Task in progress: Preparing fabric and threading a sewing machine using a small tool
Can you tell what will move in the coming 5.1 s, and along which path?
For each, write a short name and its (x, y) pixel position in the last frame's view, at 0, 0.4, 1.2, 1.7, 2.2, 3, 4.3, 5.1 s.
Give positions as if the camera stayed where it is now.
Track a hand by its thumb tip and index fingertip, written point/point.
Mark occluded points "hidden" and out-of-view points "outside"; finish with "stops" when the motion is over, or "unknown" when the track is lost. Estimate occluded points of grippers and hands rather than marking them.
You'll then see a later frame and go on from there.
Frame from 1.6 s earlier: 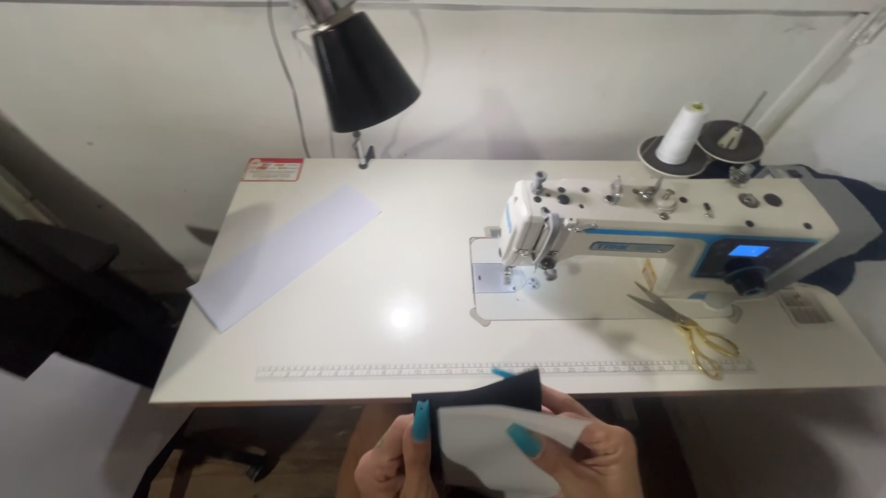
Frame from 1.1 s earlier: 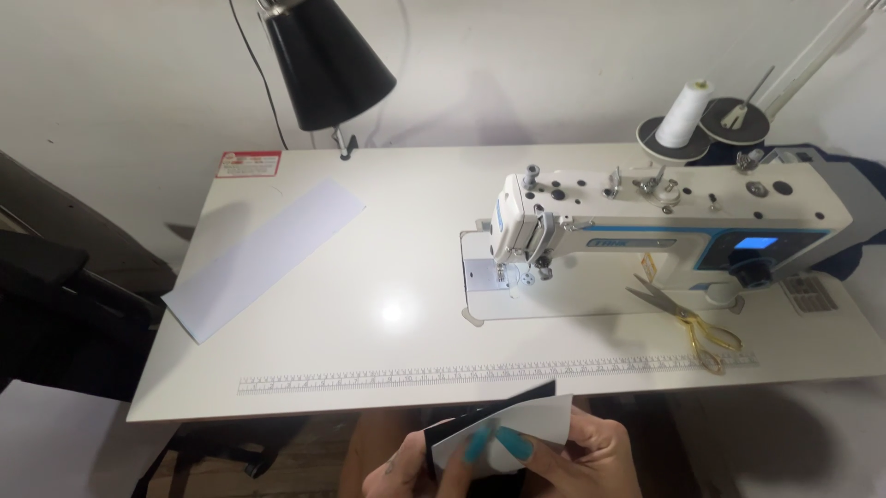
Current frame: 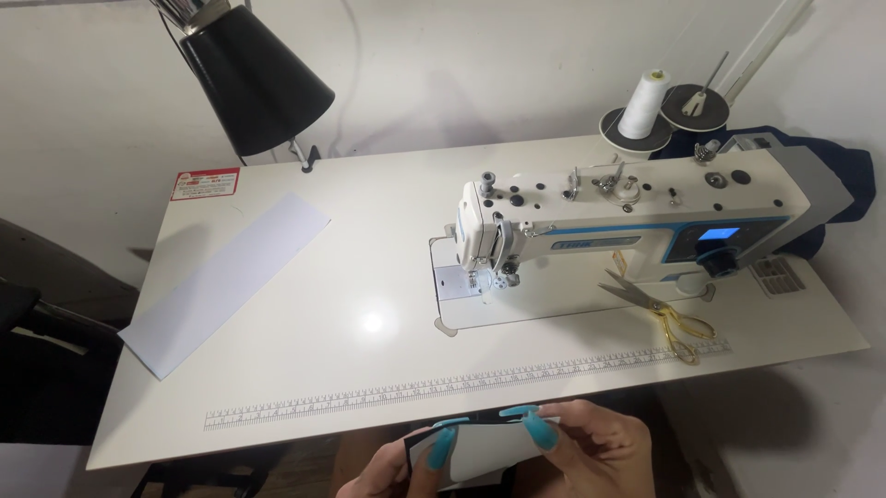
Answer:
layered white and black fabric strips: (485, 451) (485, 457) (504, 474) (514, 485) (516, 483) (519, 476) (520, 465) (542, 463)
left hand: (442, 441)/(441, 435) (439, 444)/(446, 447) (466, 473)/(459, 436) (464, 478)/(463, 431) (463, 472)/(465, 423) (466, 471)/(451, 419) (477, 464)/(474, 433) (508, 466)/(508, 441)
right hand: (536, 429)/(534, 418) (536, 436)/(541, 420) (555, 454)/(568, 443) (566, 477)/(584, 459) (580, 479)/(586, 442) (578, 453)/(589, 430) (581, 428)/(598, 420) (593, 445)/(596, 406)

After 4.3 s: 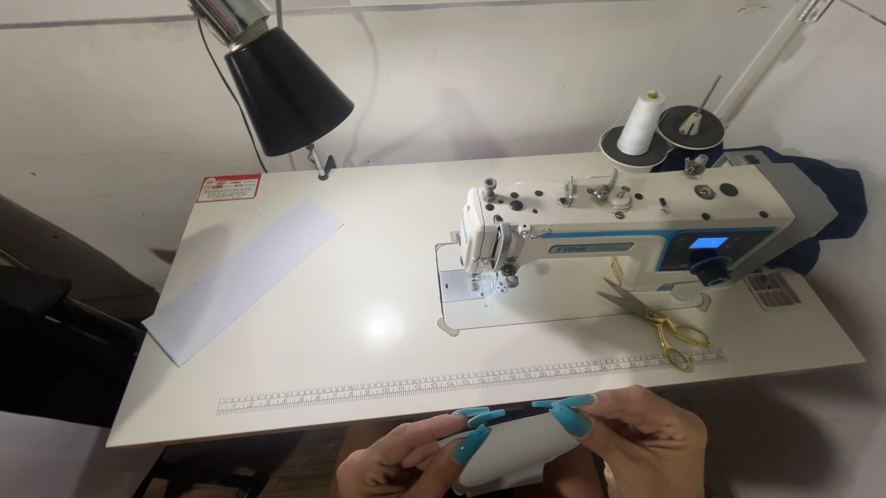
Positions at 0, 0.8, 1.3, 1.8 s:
layered white and black fabric strips: (509, 448) (530, 446) (536, 488) (532, 416)
left hand: (469, 443)/(468, 417) (498, 446)/(499, 425) (507, 470)/(508, 456) unknown
right hand: (569, 417)/(585, 409) (578, 430)/(582, 394) (510, 458)/(546, 450) (624, 336)/(618, 338)

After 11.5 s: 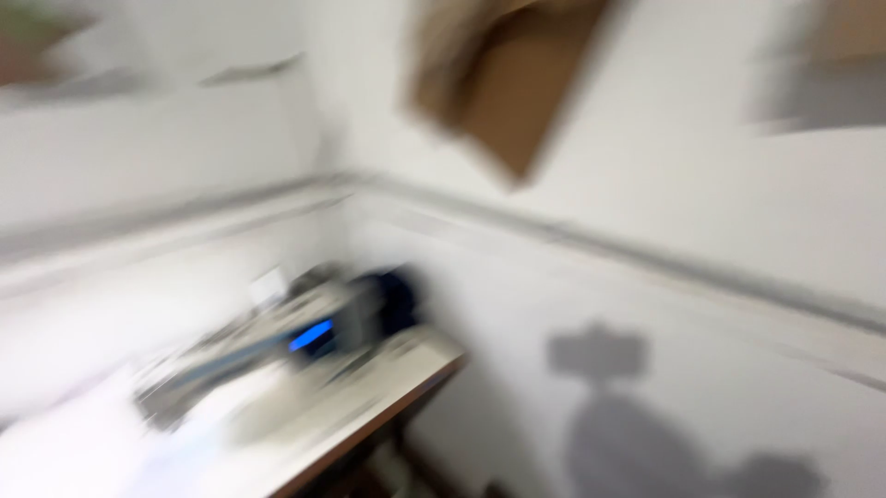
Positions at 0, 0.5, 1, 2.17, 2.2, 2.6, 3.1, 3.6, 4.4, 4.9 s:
black-handled scissors: hidden (269, 480) outside stops

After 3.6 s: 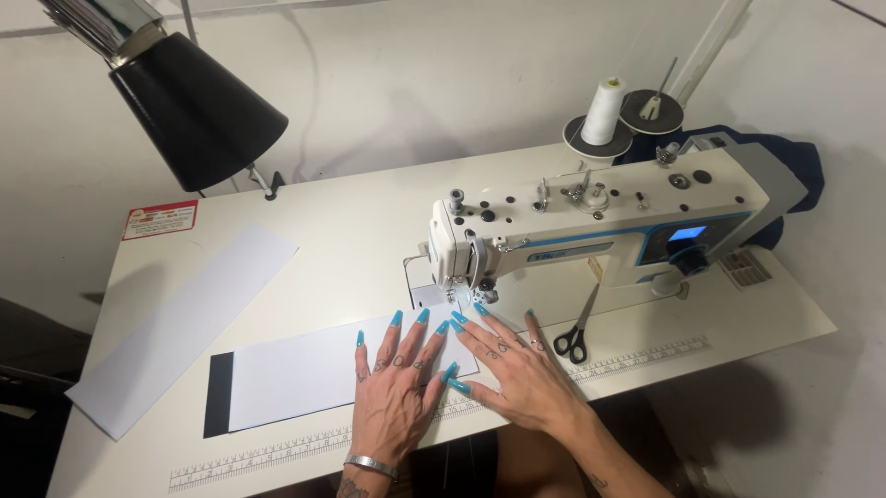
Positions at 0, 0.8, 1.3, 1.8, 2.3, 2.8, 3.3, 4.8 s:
layered white and black fabric strips: (341, 371) (335, 407) (333, 405) (334, 400) (337, 402) (339, 398) (343, 378) (336, 377)
right hand: (461, 385)/(457, 329) (458, 395)/(459, 340) (456, 394)/(455, 339) (458, 389)/(455, 337) (458, 387)/(456, 337) (457, 388)/(457, 337) (487, 386)/(483, 343) (636, 328)/(658, 300)

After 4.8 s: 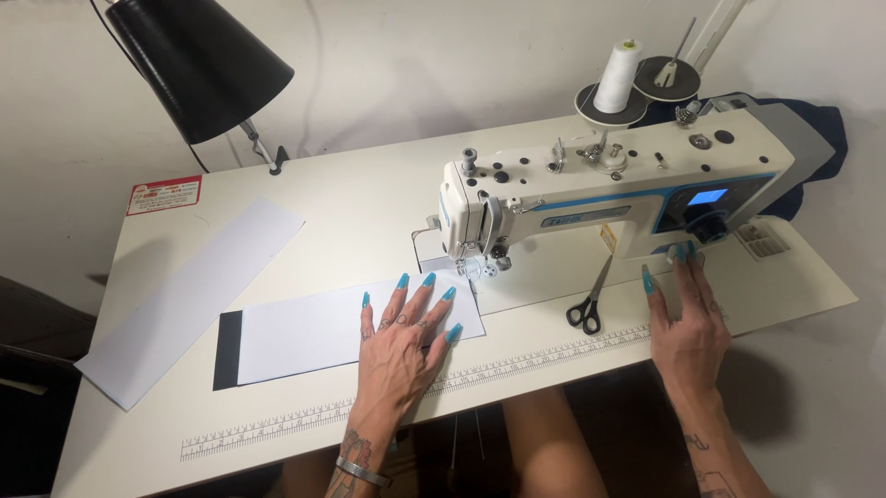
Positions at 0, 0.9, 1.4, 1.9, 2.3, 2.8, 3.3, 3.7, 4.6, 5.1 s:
layered white and black fabric strips: (352, 329) (347, 318) (345, 312) (342, 304) (342, 298) (340, 285) (338, 270) (338, 256) (330, 267) (409, 351)
left hand: (454, 330)/(450, 294) (447, 318)/(447, 287) (445, 312)/(445, 280) (443, 303)/(441, 272) (436, 294)/(435, 266) (431, 280)/(431, 254) (429, 269)/(427, 244) (422, 259)/(427, 240) (415, 240)/(385, 203) (425, 248)/(371, 224)
right hand: (653, 289)/(677, 259) (649, 294)/(679, 259) (651, 293)/(678, 261) (650, 295)/(676, 262) (648, 293)/(675, 260) (647, 293)/(672, 259) (645, 289)/(668, 253) (634, 281)/(653, 248) (644, 282)/(663, 250) (645, 289)/(674, 249)

